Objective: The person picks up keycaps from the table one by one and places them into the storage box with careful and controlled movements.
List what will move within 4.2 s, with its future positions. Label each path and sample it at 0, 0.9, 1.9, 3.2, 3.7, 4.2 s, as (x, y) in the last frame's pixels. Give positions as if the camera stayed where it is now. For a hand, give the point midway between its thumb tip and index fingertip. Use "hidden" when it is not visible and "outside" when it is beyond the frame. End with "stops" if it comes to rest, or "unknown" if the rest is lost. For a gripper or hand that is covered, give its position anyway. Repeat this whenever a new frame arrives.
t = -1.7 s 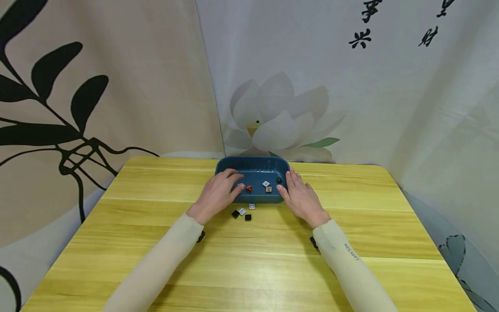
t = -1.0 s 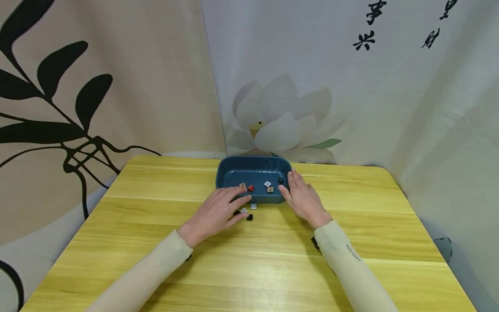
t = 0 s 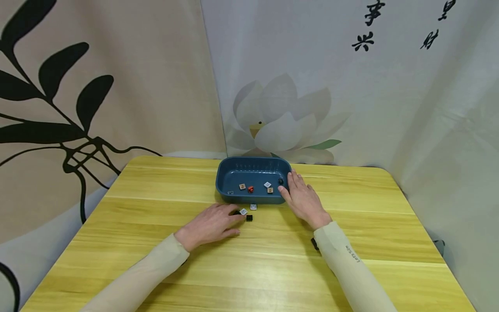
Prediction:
left hand: (238, 226) (230, 221) (239, 192) (239, 183) (243, 200) (246, 217)

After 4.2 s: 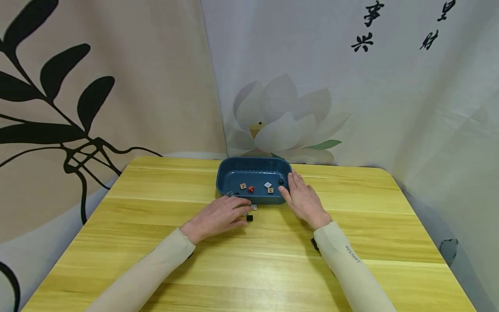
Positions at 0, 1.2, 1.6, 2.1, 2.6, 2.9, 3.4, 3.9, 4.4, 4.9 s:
left hand: (246, 217) (234, 218) (236, 215) (240, 197) (242, 184) (240, 183) (239, 184) (240, 184) (246, 184) (254, 204)

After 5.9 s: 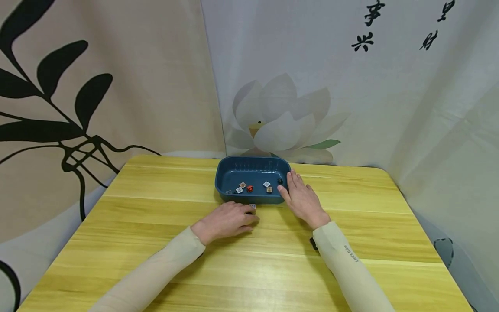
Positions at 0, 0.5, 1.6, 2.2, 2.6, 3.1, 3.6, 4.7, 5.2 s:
left hand: (250, 225) (241, 222) (242, 202) (242, 182) (238, 177) (236, 180) (240, 179) (253, 213) (252, 219)

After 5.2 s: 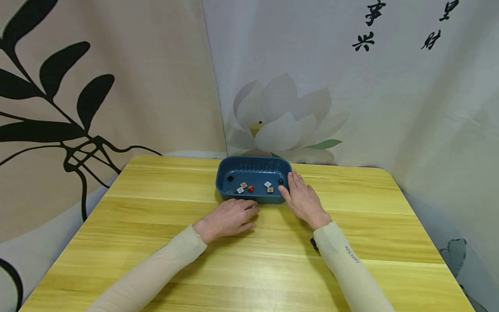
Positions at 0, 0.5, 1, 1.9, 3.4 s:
left hand: (252, 219) (251, 222) (248, 224) (241, 219) (235, 181)

